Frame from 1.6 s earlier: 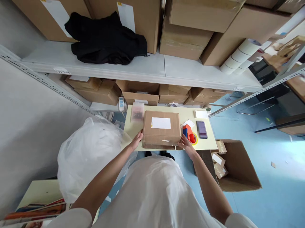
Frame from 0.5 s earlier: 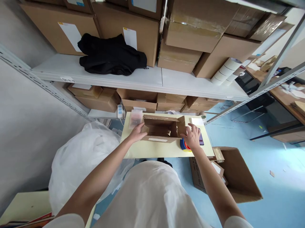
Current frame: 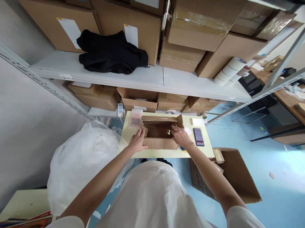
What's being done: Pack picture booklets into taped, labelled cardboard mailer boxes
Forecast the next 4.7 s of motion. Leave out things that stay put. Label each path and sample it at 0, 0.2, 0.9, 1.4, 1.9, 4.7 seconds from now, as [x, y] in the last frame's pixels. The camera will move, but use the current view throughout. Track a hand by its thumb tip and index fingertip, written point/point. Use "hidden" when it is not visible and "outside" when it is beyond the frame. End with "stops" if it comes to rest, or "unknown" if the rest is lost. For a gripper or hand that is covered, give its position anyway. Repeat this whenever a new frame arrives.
pink wrapped picture booklets: [136, 118] [136, 118] [136, 118] [136, 118] hidden [156, 130]
left hand: [147, 147]/[145, 130] [147, 147]/[146, 132] [151, 146]/[149, 129] [136, 128]/[134, 126] unknown
right hand: [174, 137]/[170, 132] [173, 128]/[171, 116] [174, 141]/[183, 127] [172, 145]/[184, 132] [173, 146]/[183, 133] [177, 135]/[174, 124]

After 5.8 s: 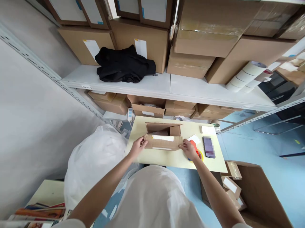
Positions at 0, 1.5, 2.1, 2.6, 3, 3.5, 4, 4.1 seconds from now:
small cardboard mailer box: [163, 137] [164, 138] [164, 139] [167, 142] stops
blue and orange tape dispenser: [196, 151] [196, 151] [193, 150] [203, 139] [181, 136] [182, 138] [184, 138] [185, 139]
left hand: [146, 141]/[147, 136] [160, 151]/[158, 133] [159, 151]/[157, 134] [162, 154]/[160, 136] [162, 155]/[161, 137] [168, 132]/[171, 133] [175, 135]/[173, 135] [174, 135]/[173, 135]
right hand: [180, 146]/[180, 139] [180, 144]/[181, 136] [187, 155]/[191, 154] [207, 144]/[205, 148] [186, 130]/[192, 138] [187, 132]/[193, 139] [189, 132]/[194, 140] [189, 133]/[194, 140]

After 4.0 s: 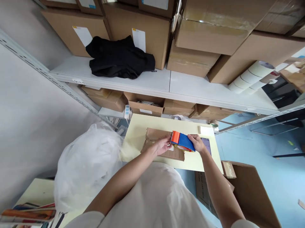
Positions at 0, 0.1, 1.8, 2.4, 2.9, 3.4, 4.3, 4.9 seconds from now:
small cardboard mailer box: [163, 144] [163, 144] [163, 144] [165, 144] [157, 141] [157, 140] [156, 140] [154, 140]
blue and orange tape dispenser: [182, 141] [183, 142] [184, 145] [190, 145] [187, 144] [187, 145] [190, 151] [196, 156]
left hand: [172, 137]/[170, 137] [171, 137]/[171, 137] [145, 140]/[142, 134] [156, 160]/[154, 133] [149, 155]/[147, 131] [175, 157]/[176, 137] [179, 157]/[177, 139] [139, 135]/[136, 133]
right hand: [188, 135]/[192, 143] [188, 136]/[192, 143] [188, 139]/[195, 147] [194, 140]/[202, 147] [188, 140]/[193, 147] [187, 141]/[191, 148] [192, 151]/[192, 155] [191, 163]/[193, 156]

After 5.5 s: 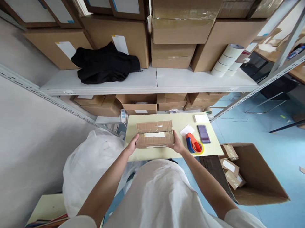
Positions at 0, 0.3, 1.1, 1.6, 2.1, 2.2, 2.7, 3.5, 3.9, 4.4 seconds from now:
blue and orange tape dispenser: [194, 144] [194, 144] [194, 144] [194, 144] [194, 144] [194, 144] [194, 144] [195, 140] [193, 135] [193, 130]
left hand: [138, 134]/[143, 134] [142, 147]/[140, 136] [144, 135]/[142, 132] [156, 134]/[154, 127] [162, 135]/[159, 128] [162, 136]/[159, 129] [162, 135]/[159, 128] [179, 130]/[178, 127] [187, 127]/[183, 126] [186, 125]/[182, 126]
right hand: [166, 146]/[174, 130] [170, 150]/[175, 135] [171, 139]/[173, 131] [173, 136]/[173, 132] [180, 133]/[183, 128] [181, 134]/[180, 130] [182, 134]/[181, 133] [192, 148]/[193, 146] [198, 145]/[199, 144] [192, 134]/[192, 136]

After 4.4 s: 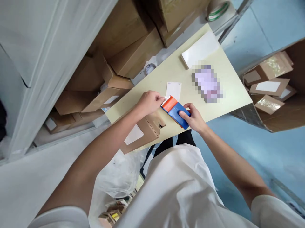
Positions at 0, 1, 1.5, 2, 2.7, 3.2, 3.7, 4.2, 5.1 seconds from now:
small cardboard mailer box: [138, 132] [131, 130] [131, 132] [131, 133] [131, 125] [131, 124] [131, 127] [133, 126] [124, 113]
blue and orange tape dispenser: [175, 112] [169, 142] [166, 145] [155, 129] [149, 111] [163, 129] [165, 151] [170, 147] [158, 140]
left hand: [165, 99]/[159, 105] [151, 118]/[145, 116] unknown
right hand: [179, 113]/[183, 111] [169, 134]/[169, 136] [167, 136]/[165, 138] [160, 117]/[156, 122] [151, 107]/[155, 96] [173, 131]/[169, 116] [174, 153]/[172, 139] [179, 150]/[176, 135] [165, 141]/[166, 126]

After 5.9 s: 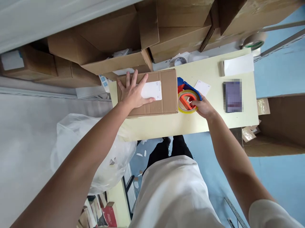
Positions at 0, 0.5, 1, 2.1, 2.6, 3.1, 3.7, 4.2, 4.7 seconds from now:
small cardboard mailer box: [148, 93] [150, 100] [150, 100] [153, 102] [147, 105] [144, 108] [144, 107] [149, 103] [149, 104]
blue and orange tape dispenser: [188, 97] [190, 127] [177, 121] [185, 147] [183, 103] [184, 107] [175, 121] [177, 96] [185, 146]
left hand: [152, 103]/[147, 75] [155, 107]/[151, 80] [148, 106]/[135, 85] [161, 110]/[167, 75] [141, 107]/[121, 84] [155, 111]/[146, 83] [149, 104]/[132, 82] [158, 111]/[149, 85] [157, 111]/[148, 86]
right hand: [191, 103]/[188, 94] [191, 136]/[195, 122] [178, 128]/[185, 114] [189, 153]/[190, 136] [186, 110]/[186, 95] [188, 114]/[186, 99] [177, 128]/[181, 112] [181, 103]/[178, 88] [190, 153]/[188, 134]

